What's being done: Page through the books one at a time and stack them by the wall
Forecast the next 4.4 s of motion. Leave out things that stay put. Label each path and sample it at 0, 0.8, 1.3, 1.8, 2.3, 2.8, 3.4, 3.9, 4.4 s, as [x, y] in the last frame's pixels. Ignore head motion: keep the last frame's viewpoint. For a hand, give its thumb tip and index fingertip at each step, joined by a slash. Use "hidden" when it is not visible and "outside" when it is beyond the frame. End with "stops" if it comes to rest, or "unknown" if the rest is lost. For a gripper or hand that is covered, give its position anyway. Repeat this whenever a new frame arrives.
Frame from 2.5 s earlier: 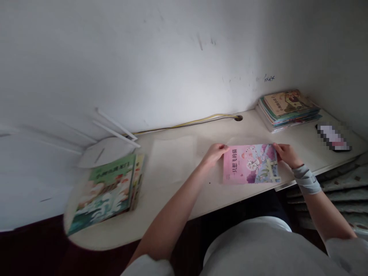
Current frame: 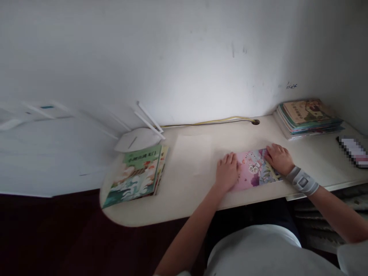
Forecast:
pink picture book in clear cover: [255, 169] [252, 166] [255, 162] [254, 166] [253, 164] [254, 168] [256, 170] [260, 169] [289, 166]
left hand: [241, 164]/[238, 155] [229, 160]/[223, 151] [228, 155]/[228, 154] [230, 154]/[230, 150] [255, 166]/[251, 151] [238, 159]/[234, 156] [238, 156]/[239, 156] [242, 158]/[246, 157] [259, 154]/[268, 164]
right hand: [267, 155]/[268, 146] [265, 151]/[263, 145] [269, 147]/[267, 147] [265, 147]/[270, 148] [245, 170]/[245, 153] [258, 160]/[259, 148] [257, 188]/[248, 183] [258, 174]/[252, 168] [283, 164]/[273, 159]

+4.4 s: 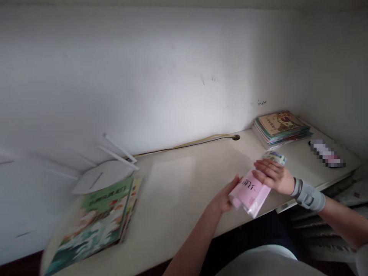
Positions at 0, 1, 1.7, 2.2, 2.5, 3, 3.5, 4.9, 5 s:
pink picture book in clear cover: [258, 185] [276, 120] stops
green picture book: [94, 224] [94, 224] [94, 224] [94, 224] [94, 224] [94, 224] [94, 224] [197, 177] [201, 182]
clear plastic book cover: [171, 186] [171, 183] [183, 178] [197, 185] [209, 182] [222, 181] [230, 181] [232, 176] [232, 176]
left hand: [238, 172]/[249, 180] [186, 199]/[177, 191] [182, 200]/[189, 195] [168, 215]/[170, 206] [201, 199]/[201, 190] [216, 194]/[208, 180] unknown
right hand: [262, 179]/[251, 176] [271, 126]/[274, 118] [225, 204]/[219, 191] [241, 181]/[240, 164] [221, 216]/[210, 197] [231, 189]/[231, 173] [244, 191]/[242, 176] stops

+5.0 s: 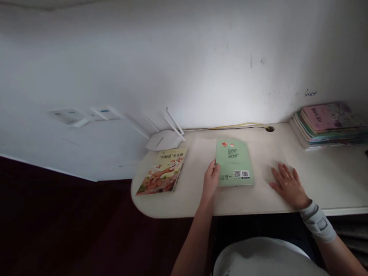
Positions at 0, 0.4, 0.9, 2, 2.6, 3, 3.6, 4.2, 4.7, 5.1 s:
green picture book: [234, 163] [233, 166] [233, 165] [242, 164] [242, 165] [242, 165] [238, 164] [244, 169] [248, 168] [248, 166]
clear plastic book cover: [263, 166] [263, 166] [263, 166] [251, 165] [251, 165] [251, 165] [248, 164] [248, 168] [248, 168] [243, 167]
left hand: [220, 164]/[220, 158] [219, 171]/[216, 163] [221, 173]/[213, 159] [268, 179]/[274, 172] [269, 180]/[275, 173] [270, 180]/[275, 173] [269, 175]/[273, 168] [276, 185]/[280, 177] [279, 185]/[282, 175] [224, 174]/[220, 163]
right hand: [273, 182]/[273, 170] [274, 182]/[273, 170] [274, 182]/[273, 170] [280, 176]/[276, 166] [284, 176]/[279, 163] [278, 169]/[281, 159] [281, 166]/[279, 158] [281, 165]/[280, 158] [280, 165]/[280, 159] [262, 172]/[262, 159]

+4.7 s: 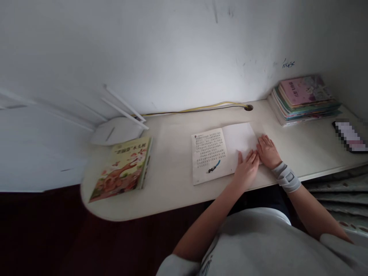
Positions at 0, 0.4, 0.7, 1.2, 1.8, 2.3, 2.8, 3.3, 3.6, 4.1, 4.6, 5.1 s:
green picture book: [225, 153] [225, 150] [225, 152] [233, 148] [237, 148] [237, 149] [239, 148] [238, 148] [236, 147] [239, 148] [238, 145] [243, 144]
clear plastic book cover: [225, 153] [220, 152] [219, 153] [227, 150] [230, 150] [230, 150] [232, 149] [232, 149] [233, 149] [233, 149] [233, 146] [236, 145]
left hand: [258, 165]/[260, 155] [198, 162]/[193, 151] [196, 163]/[187, 152] [196, 164]/[196, 157] [196, 168]/[203, 157] [195, 168]/[204, 157] [202, 156]/[207, 157] [196, 141]/[200, 143] [203, 128]/[218, 129] [267, 165]/[262, 144] [214, 150]/[205, 139] [229, 152]/[233, 157]
right hand: [258, 145]/[258, 139] [240, 155]/[240, 142] [226, 166]/[221, 151] [235, 161]/[229, 146] [221, 176]/[219, 153] [247, 144]/[248, 133] [262, 154]/[263, 142] [262, 153]/[263, 142] [262, 154]/[263, 142] [283, 144]/[277, 133] [256, 147]/[258, 146] [223, 125]/[223, 112]

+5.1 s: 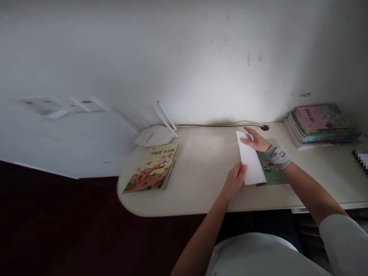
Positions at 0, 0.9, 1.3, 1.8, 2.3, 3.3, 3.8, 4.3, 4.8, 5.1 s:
left hand: [247, 167]/[248, 172] [245, 180]/[232, 161] [244, 179]/[233, 163] [244, 182]/[233, 164] [239, 182]/[234, 164] [236, 183]/[235, 181] [235, 181]/[235, 187] [237, 181]/[237, 183] [253, 189]/[254, 179] [252, 191]/[256, 179]
right hand: [242, 142]/[243, 130] [238, 157]/[236, 150] [245, 186]/[240, 167] [247, 186]/[243, 173] [246, 185]/[245, 171] [243, 189]/[241, 188] [242, 190]/[241, 188] [248, 166]/[245, 155] [244, 160]/[244, 148] [244, 167]/[242, 152]

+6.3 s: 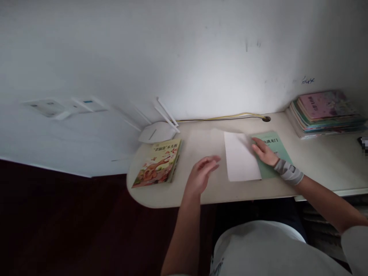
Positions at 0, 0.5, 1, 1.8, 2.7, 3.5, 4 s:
green picture book: [256, 156] [269, 158] [266, 156] [261, 158] stops
clear plastic book cover: [255, 156] [269, 158] [267, 154] [261, 156] stops
left hand: [217, 163]/[217, 165] [285, 168]/[281, 147] [259, 149]/[251, 144] [241, 153]/[235, 147] [243, 143]/[243, 136] [263, 160]/[259, 146] [241, 151]/[234, 144]
right hand: [253, 146]/[251, 139] [319, 136]/[303, 136] [276, 175]/[274, 163] [280, 155]/[284, 148] [277, 141]/[277, 138] [257, 163]/[256, 146] [275, 149]/[280, 141]

